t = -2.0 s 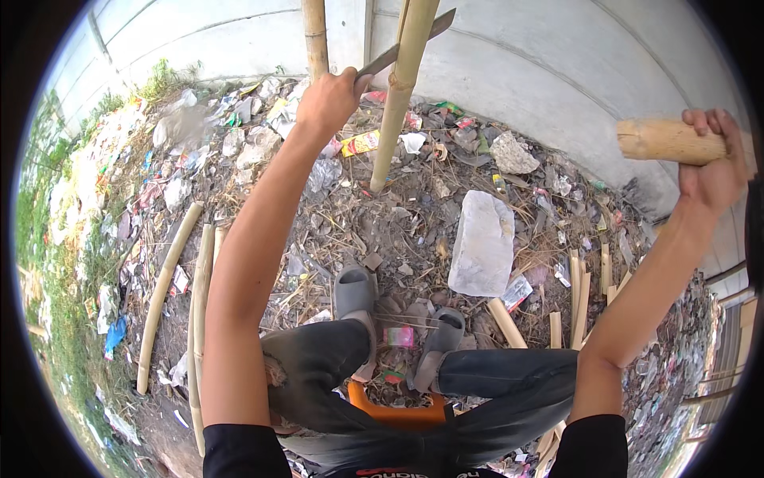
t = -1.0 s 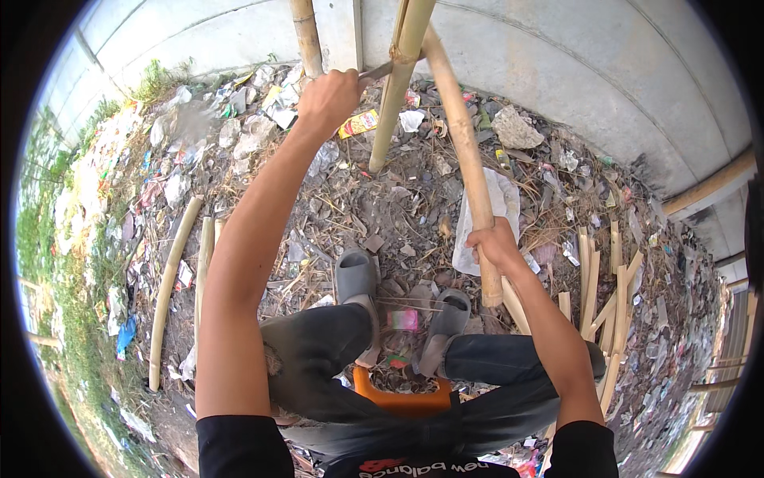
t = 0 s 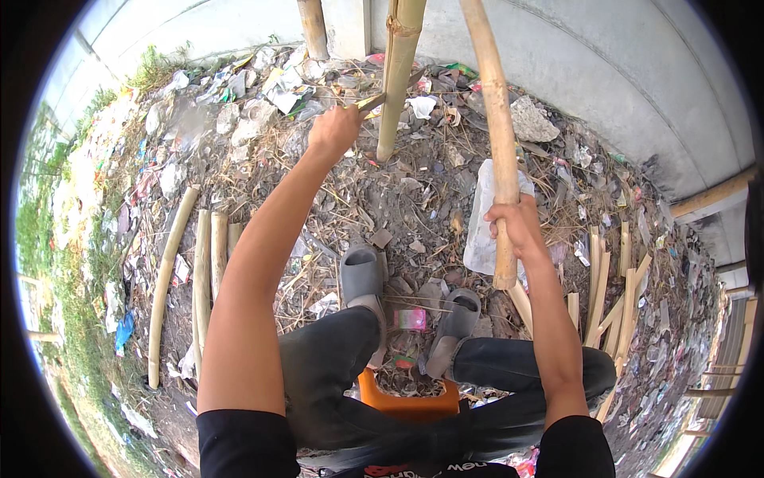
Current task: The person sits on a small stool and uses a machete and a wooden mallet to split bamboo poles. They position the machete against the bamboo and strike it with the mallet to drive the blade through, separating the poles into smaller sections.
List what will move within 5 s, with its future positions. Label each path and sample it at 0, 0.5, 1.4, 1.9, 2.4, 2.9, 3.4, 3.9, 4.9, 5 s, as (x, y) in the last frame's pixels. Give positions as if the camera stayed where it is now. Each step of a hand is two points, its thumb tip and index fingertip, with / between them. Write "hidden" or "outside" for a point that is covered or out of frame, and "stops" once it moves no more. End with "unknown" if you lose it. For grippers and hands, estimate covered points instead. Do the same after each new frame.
machete: (377, 100) (391, 95) (373, 130) (371, 152) (383, 182) (358, 175) (355, 179) (374, 168) (378, 172) (380, 172)
wooden stick mallet: (500, 131) (474, 147) (458, 151) (580, 170) (627, 243) (606, 232) (596, 241) (617, 175) (546, 145) (492, 137)
split bamboo pole: (402, 48) (416, 61) (388, 65) (381, 48) (400, 55) (316, 49) (311, 59) (387, 51) (389, 61) (391, 60)
left hand: (364, 117)/(348, 123) (376, 112)/(359, 119) (368, 136)/(356, 143) (354, 155)/(336, 160) (365, 189)/(348, 193) (329, 192)/(321, 197) (336, 194)/(324, 201) (361, 182)/(349, 183) (369, 189)/(357, 191) (370, 188)/(358, 189)
right hand: (489, 213)/(492, 208) (449, 229)/(451, 224) (455, 237)/(458, 237) (559, 220)/(585, 217) (399, 22)/outside (593, 241)/(600, 233) (575, 288)/(572, 291) (548, 295)/(540, 297) (524, 286)/(523, 280) (519, 294)/(523, 290)

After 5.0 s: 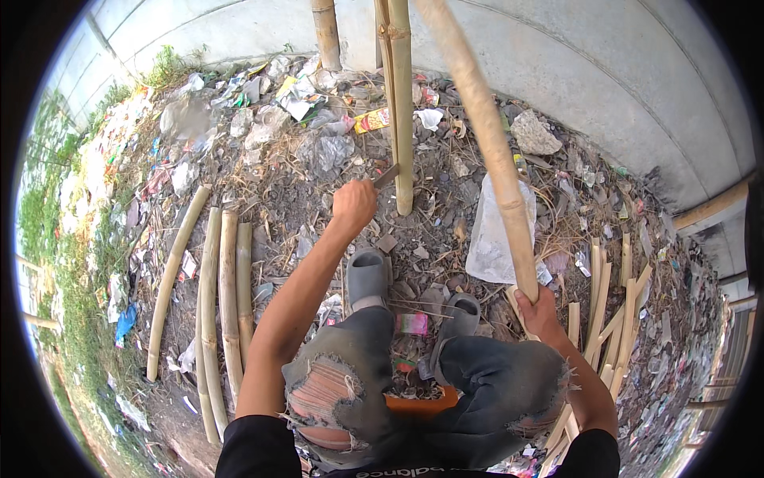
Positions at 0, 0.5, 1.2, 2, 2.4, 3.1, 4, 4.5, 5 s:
machete: (386, 177) (395, 174) (372, 200) (368, 174) (368, 187) (367, 174) (378, 161) stops
wooden stick mallet: (492, 143) (447, 234) (638, 205) (616, 174) (573, 170) (608, 167) (444, 223) (471, 185) (607, 179)
split bamboo pole: (399, 72) (411, 71) (351, 73) (398, 64) (426, 81) (391, 68) (378, 78) (387, 91) (381, 89)
left hand: (376, 192)/(364, 193) (397, 182)/(381, 185) (366, 216)/(354, 217) (364, 186)/(353, 191) (364, 194)/(351, 202) (363, 185)/(349, 192) (369, 170)/(360, 174) (377, 169)/(369, 172) (377, 168)/(366, 166)
right hand: (517, 295)/(522, 292) (495, 338)/(503, 336) (536, 282)/(544, 269) (568, 250)/(551, 252) (535, 241)/(521, 252) (542, 184)/(543, 183) (457, 272)/(461, 273) (470, 255)/(474, 257) (571, 174)/(572, 176)

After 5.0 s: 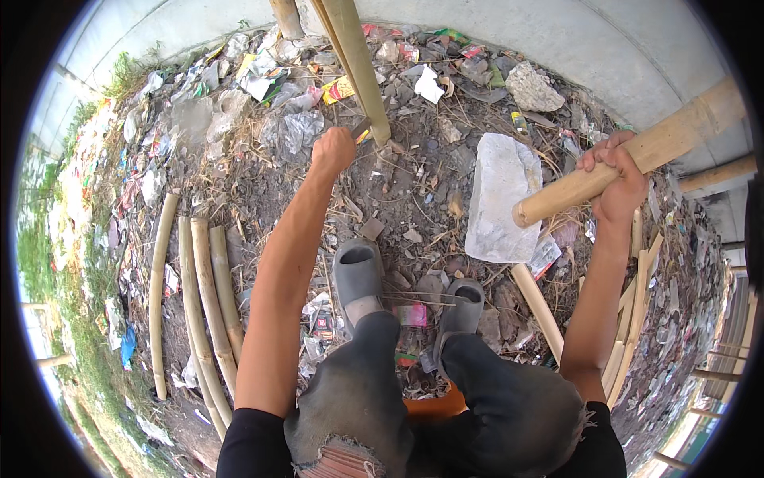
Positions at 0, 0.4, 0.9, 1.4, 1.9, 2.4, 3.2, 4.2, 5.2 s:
machete: (362, 128) (371, 142) (370, 141) (300, 228) (275, 292) stops
wooden stick mallet: (639, 155) (468, 196) (553, 214) stops
split bamboo pole: (351, 50) (431, 37) (541, 233) (603, 256) (652, 324) (623, 310) stops
bamboo half strip: hidden (344, 30) (253, 63) (231, 170) (231, 170) (231, 170) (206, 173) (639, 247) hidden
left hand: (354, 142)/(342, 141) (359, 157)/(356, 155) (387, 158)/(384, 155) (295, 257)/(293, 273) (275, 325)/(265, 326) (269, 193)/(261, 199) (268, 147)/(251, 168) (434, 140)/(439, 133) (250, 358)/(223, 342)
right hand: (599, 150)/(600, 152) (494, 273)/(495, 274) (596, 250)/(608, 221) (683, 335)/(688, 326) (637, 409)/(640, 413) (586, 376)/(592, 374) (597, 363)/(604, 357) (608, 235)/(629, 187) (608, 347)/(616, 338)

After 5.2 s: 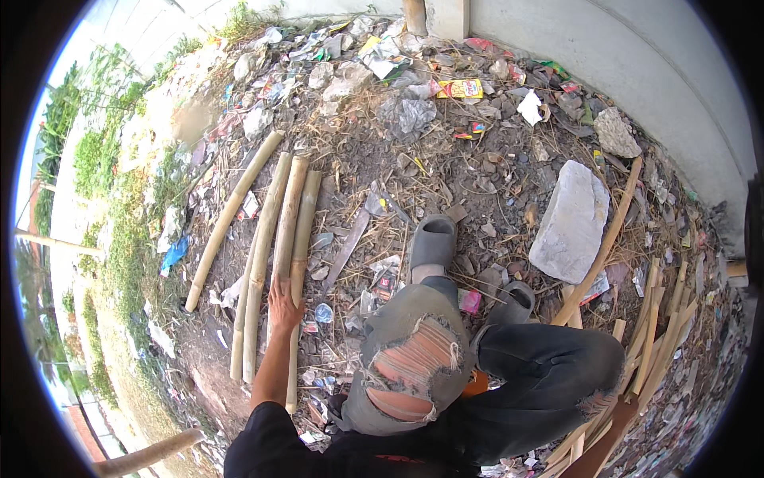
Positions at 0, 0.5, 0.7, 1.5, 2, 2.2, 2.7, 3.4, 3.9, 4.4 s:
whole greenish bamboo pole: (300, 263) (300, 263) (300, 263) (306, 270) (339, 264) (335, 254) (300, 75) (503, 207) (690, 132) (553, 38)
left hand: (302, 301)/(283, 279) (294, 281)/(273, 267) (312, 293)/(293, 278) (319, 284)/(298, 271) (332, 281)/(313, 266) (338, 270)/(322, 247) (321, 95)/(270, 25) (413, 149)/(413, 94) (421, 139)/(407, 87) (348, 284)/(334, 268)
right hand: (625, 399)/(635, 393) (614, 381)/(623, 373) (613, 382)/(622, 374) (591, 387)/(599, 380) (573, 385)/(581, 377) (578, 380)/(587, 373) (657, 294)/(665, 279) (453, 313)/(568, 171) (631, 187)/(701, 77) (551, 4)/outside

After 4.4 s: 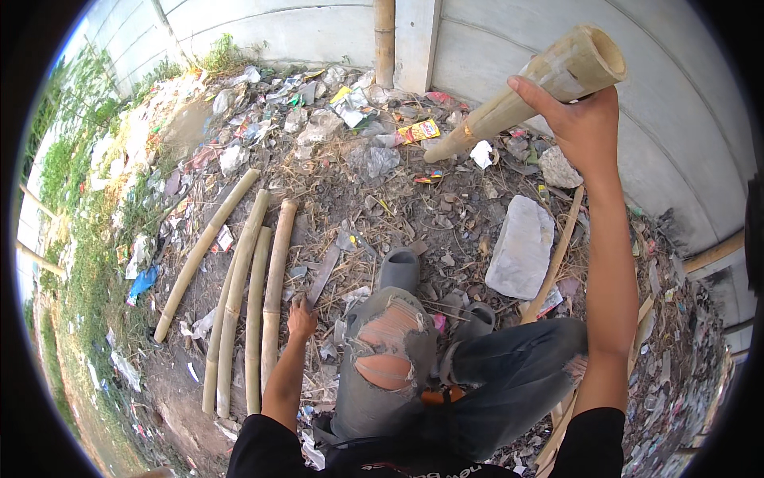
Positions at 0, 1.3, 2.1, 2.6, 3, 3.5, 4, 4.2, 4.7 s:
machete: (322, 275) outside outside outside outside outside outside outside outside
wooden stick mallet: (559, 257) (559, 257) (559, 257) (559, 257) (559, 257) (559, 257) (555, 258) (556, 257) (606, 260)
whole greenish bamboo pole: (513, 105) (470, 101) (438, 84) (440, 79) (451, 77) (499, 107) (470, 100) (474, 98) (516, 99)
left hand: (318, 311)/(304, 296) (272, 160)/(276, 140) (394, 141)/(373, 65) (429, 143)/(412, 59) (460, 153)/(441, 74) (408, 116)/(386, 54) (363, 86)/(324, 31) (369, 87)/(327, 32) (421, 113)/(407, 55)
right hand: (516, 87)/(540, 75) (443, 90)/(471, 49) (409, 87)/(441, 48) (408, 87)/(444, 44) (417, 86)/(462, 56) (488, 175)/(500, 124) (528, 300)/(537, 301) (521, 299)/(533, 300) (582, 305)/(578, 309)

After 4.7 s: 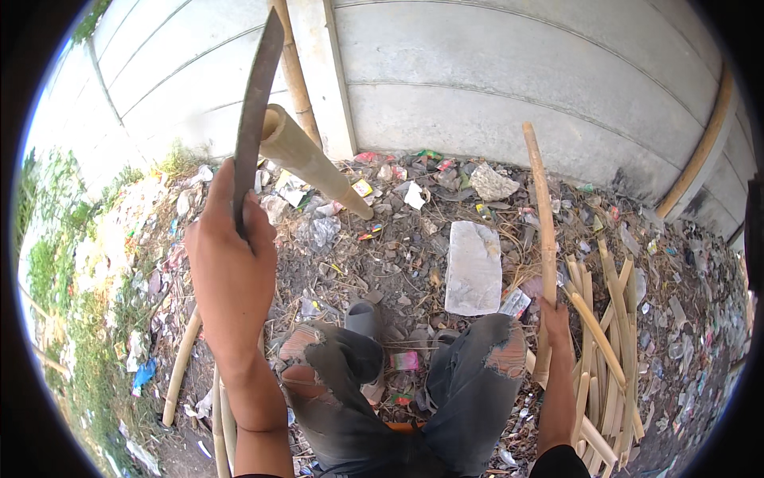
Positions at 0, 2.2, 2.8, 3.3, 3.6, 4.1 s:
machete: (254, 114) (261, 59) (255, 62) (256, 63) (262, 74) (272, 69)
wooden stick mallet: (547, 245) (718, 256) (718, 217) (714, 182) (421, 94) (665, 135)
whole greenish bamboo pole: (308, 161) (292, 143) stops
left hand: (244, 200)/(235, 167) (256, 116)/(247, 147) (256, 119)/(250, 146) (256, 131)/(253, 146) (251, 122)/(241, 150) (256, 112)/(243, 142)

